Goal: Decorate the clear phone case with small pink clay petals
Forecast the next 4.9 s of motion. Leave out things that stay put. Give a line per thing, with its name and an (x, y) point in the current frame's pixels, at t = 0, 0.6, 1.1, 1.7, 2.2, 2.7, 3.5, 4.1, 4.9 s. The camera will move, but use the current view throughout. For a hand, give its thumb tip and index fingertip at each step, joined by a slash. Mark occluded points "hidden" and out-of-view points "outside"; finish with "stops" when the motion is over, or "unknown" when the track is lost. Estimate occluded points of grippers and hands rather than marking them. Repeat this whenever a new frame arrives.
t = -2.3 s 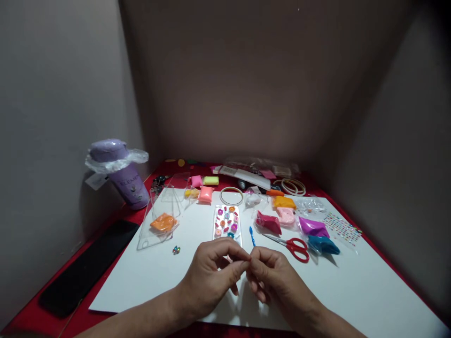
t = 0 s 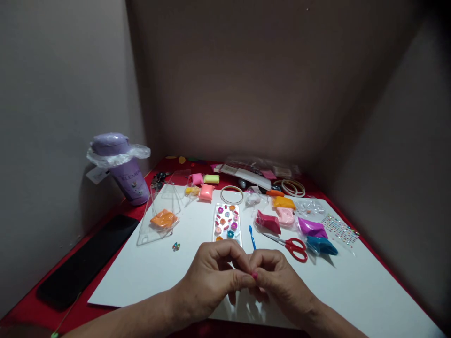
small pink clay piece: (254, 275) (252, 268) (257, 281) (247, 254) (247, 260) (248, 255) (250, 261) stops
left hand: (266, 281)/(250, 277) (258, 271)/(253, 272) (261, 281)/(254, 282) (245, 250)/(244, 255) (249, 256)/(241, 254) (251, 256)/(250, 253) (252, 251)/(248, 267) (254, 248)/(245, 263) (254, 248)/(244, 266)
right hand: (251, 272)/(255, 283) (257, 279)/(252, 283) (265, 284)/(256, 287) (263, 269)/(253, 281) (259, 250)/(258, 268) (257, 260)/(252, 260) (257, 265)/(253, 270) (257, 263)/(253, 259) (254, 261)/(248, 269)

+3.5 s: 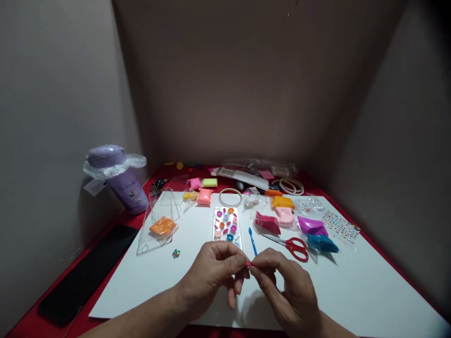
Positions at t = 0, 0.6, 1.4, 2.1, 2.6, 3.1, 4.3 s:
small pink clay piece: (248, 265) (248, 261) (246, 263) (246, 261) (245, 260) (239, 253) hidden
dark pink clay packet: (267, 223) (267, 223) (267, 223) (267, 223) (267, 223) (267, 223) (261, 250)
left hand: (249, 254)/(246, 270) (251, 251)/(244, 267) (251, 251)/(243, 270) (249, 250)/(245, 269) (246, 246)/(239, 265) (241, 241)/(234, 258) (233, 240)/(234, 239)
right hand: (255, 268)/(252, 273) (255, 267)/(251, 262) (252, 265)/(247, 272) (252, 261)/(249, 272) outside (311, 252)/(289, 232) (259, 249)/(254, 244)

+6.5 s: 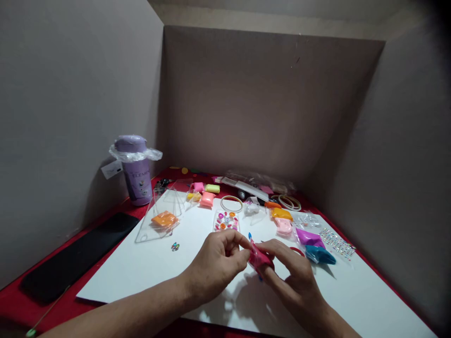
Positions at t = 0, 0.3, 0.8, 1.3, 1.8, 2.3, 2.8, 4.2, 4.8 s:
dark pink clay packet: (260, 257) (262, 260) (260, 260) (261, 260) (260, 260) (260, 259) (262, 258) (264, 230) (267, 227)
left hand: (251, 253)/(252, 254) (254, 263)/(258, 262) (251, 249)/(255, 264) (256, 254)/(259, 260) (257, 253)/(250, 255) (254, 243)/(252, 260) (257, 260)/(257, 263) (242, 240)/(241, 233) (245, 236)/(246, 239)
right hand: (261, 261)/(254, 253) (261, 263)/(254, 254) (262, 262)/(254, 253) (261, 262)/(254, 254) (263, 263)/(256, 257) (263, 262)/(255, 255) (261, 262)/(255, 254) (270, 228)/(267, 232) (263, 247)/(253, 241)

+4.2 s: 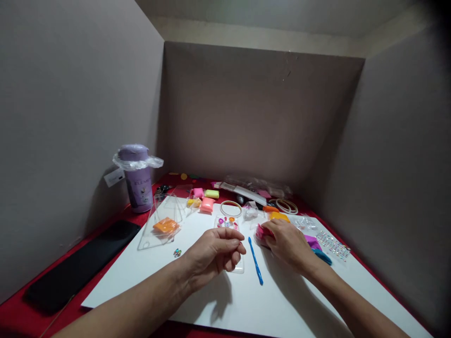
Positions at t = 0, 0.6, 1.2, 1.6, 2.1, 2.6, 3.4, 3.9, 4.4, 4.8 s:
left hand: (243, 244)/(242, 237) (246, 240)/(247, 243) (246, 244)/(245, 252) (244, 236)/(252, 251) (245, 235)/(254, 249) (250, 239)/(251, 259) (246, 245)/(255, 239) (247, 246)/(263, 244) (237, 228)/(258, 243) (236, 223)/(264, 245)
right hand: (269, 232)/(266, 236) (263, 250)/(254, 244) (268, 257)/(255, 251) (269, 259)/(254, 249) (264, 257)/(249, 245) (268, 265)/(248, 249) (254, 268)/(239, 256) (257, 265)/(240, 258) stops

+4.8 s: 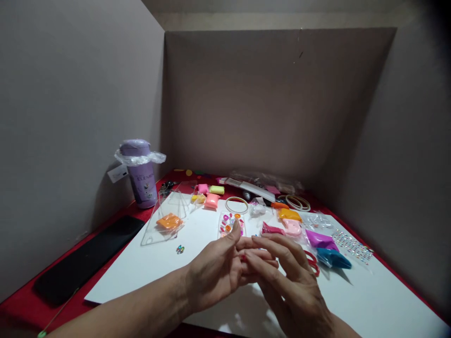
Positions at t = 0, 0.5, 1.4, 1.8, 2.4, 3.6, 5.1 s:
small pink clay piece: (244, 258) (246, 259) (251, 262) (257, 265) (260, 261) stops
left hand: (239, 220)/(270, 245) (240, 220)/(270, 247) (241, 220)/(276, 243) (245, 224)/(274, 244) (265, 255)/(259, 266) (267, 260)/(260, 268) (270, 260)/(261, 268)
right hand: (265, 267)/(248, 258) (261, 265)/(247, 257) (266, 264)/(255, 264) (265, 260)/(257, 263) (273, 263)/(262, 254) (269, 263)/(260, 260) (271, 265)/(266, 271)

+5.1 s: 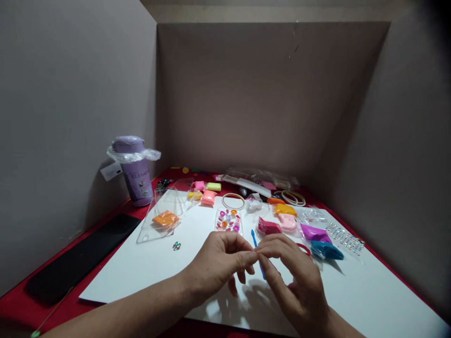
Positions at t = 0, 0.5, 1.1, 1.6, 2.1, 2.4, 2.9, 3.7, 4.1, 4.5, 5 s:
left hand: (265, 254)/(256, 262) (259, 245)/(252, 254) (263, 245)/(255, 258) (263, 252)/(256, 259) (260, 254)/(254, 250) (260, 247)/(256, 255) (266, 254)/(252, 259) (271, 263)/(252, 262) (270, 261)/(253, 264) (274, 262)/(253, 266) (259, 243)/(251, 260)
right hand: (266, 259)/(260, 264) (261, 250)/(263, 271) (290, 288)/(270, 301) (275, 251)/(271, 282) (260, 245)/(262, 277) (255, 248)/(260, 278) (254, 251)/(259, 281) (254, 258)/(266, 286) (254, 258)/(266, 285) (253, 261)/(260, 281) (254, 248)/(262, 273)

